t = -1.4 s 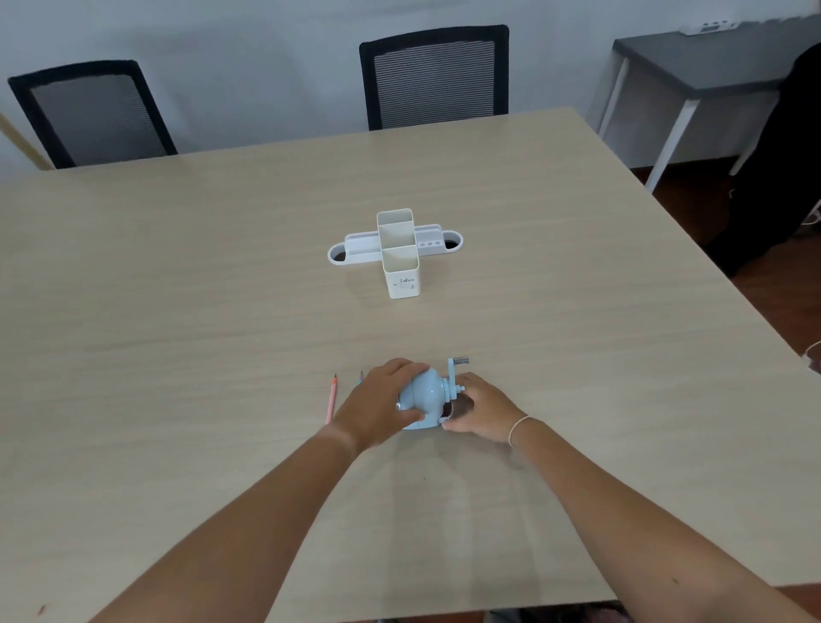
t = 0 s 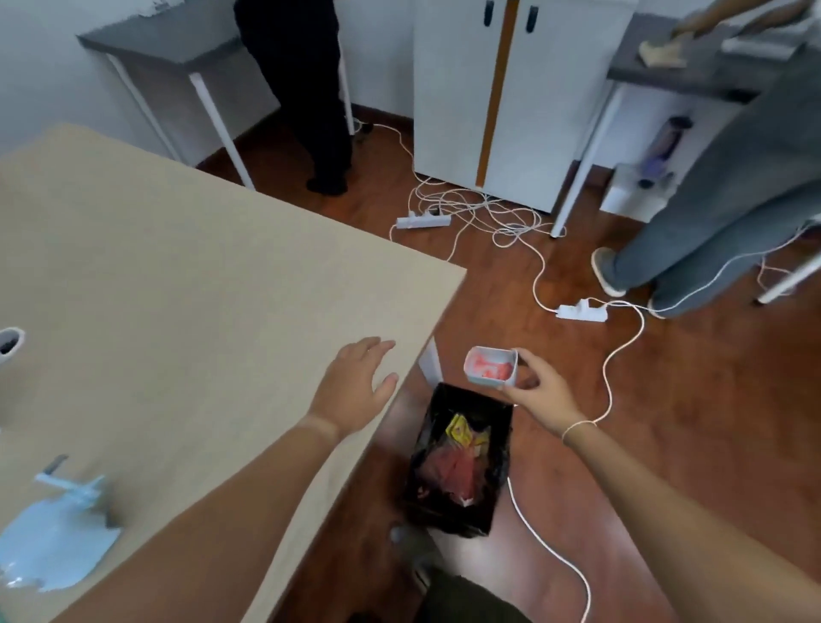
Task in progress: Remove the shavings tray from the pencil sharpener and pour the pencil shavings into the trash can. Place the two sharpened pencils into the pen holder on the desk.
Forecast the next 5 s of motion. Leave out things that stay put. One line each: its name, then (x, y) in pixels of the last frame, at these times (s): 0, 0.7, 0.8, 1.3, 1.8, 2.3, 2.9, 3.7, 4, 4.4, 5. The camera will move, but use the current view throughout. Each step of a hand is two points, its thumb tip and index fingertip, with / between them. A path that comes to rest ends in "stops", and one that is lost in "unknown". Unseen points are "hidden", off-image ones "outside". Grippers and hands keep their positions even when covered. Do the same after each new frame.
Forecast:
clear shavings tray: (490, 366) (470, 432) (468, 436) (464, 467) (463, 475) (463, 471) (468, 377) (203, 331) (142, 418) (114, 490) (106, 515)
left hand: (395, 375)/(390, 343) (416, 371)/(415, 345) (416, 371)/(415, 344) (413, 370)/(415, 343) (413, 370)/(415, 342) (411, 370)/(415, 344) (383, 351)/(385, 329) (61, 413)/(46, 376) (38, 535)/outside (38, 562)/(4, 522) (34, 564)/(4, 521)
right hand: (501, 390)/(506, 357) (474, 453)/(483, 428) (470, 456)/(480, 434) (456, 458)/(471, 471) (466, 452)/(477, 473) (463, 453)/(476, 470) (481, 401)/(480, 372) (234, 342)/(209, 314) (177, 416)/(141, 398) (149, 486)/(105, 466) (110, 541)/(91, 524)

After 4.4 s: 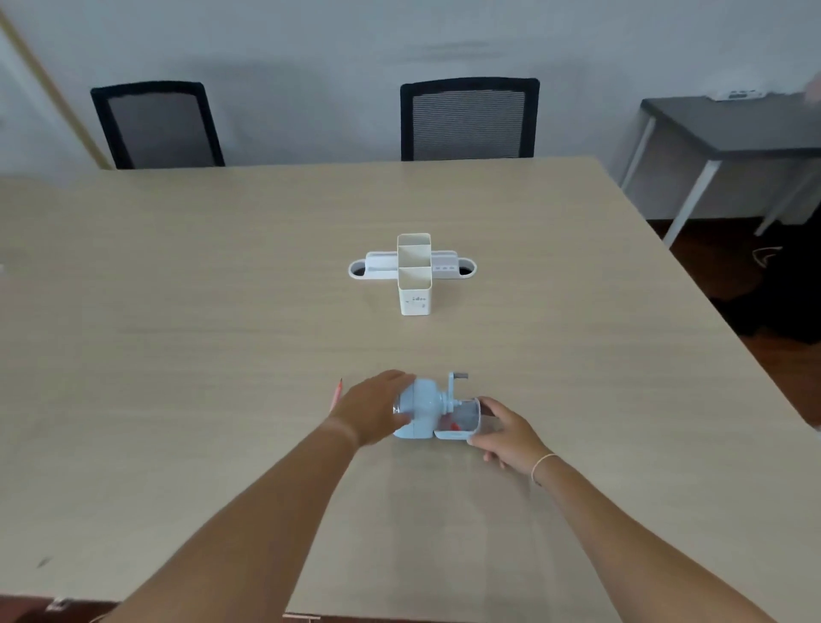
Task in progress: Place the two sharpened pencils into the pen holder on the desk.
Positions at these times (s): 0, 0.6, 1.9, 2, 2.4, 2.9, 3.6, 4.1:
clear shavings tray: (458, 420) (438, 425) hidden hidden hidden hidden hidden hidden
pink pencil: (336, 396) (336, 396) (336, 396) (336, 396) (331, 406) (304, 374) (371, 248) (400, 264)
teal pencil: hidden hidden (347, 414) (347, 414) (345, 408) (329, 376) (420, 244) (430, 262)
left hand: (409, 416)/(413, 376) (406, 415)/(413, 376) (320, 417)/(317, 407) (319, 419)/(317, 412) (319, 422)/(316, 420) (292, 392)/(293, 392) (367, 256)/(373, 253) (399, 267)/(400, 268)
right hand: (472, 441)/(468, 402) (428, 442)/(428, 420) (350, 448)/(346, 452) (345, 440)/(346, 441) (341, 427)/(351, 429) (326, 399)/(330, 402) (416, 262)/(414, 263) (427, 274)/(430, 281)

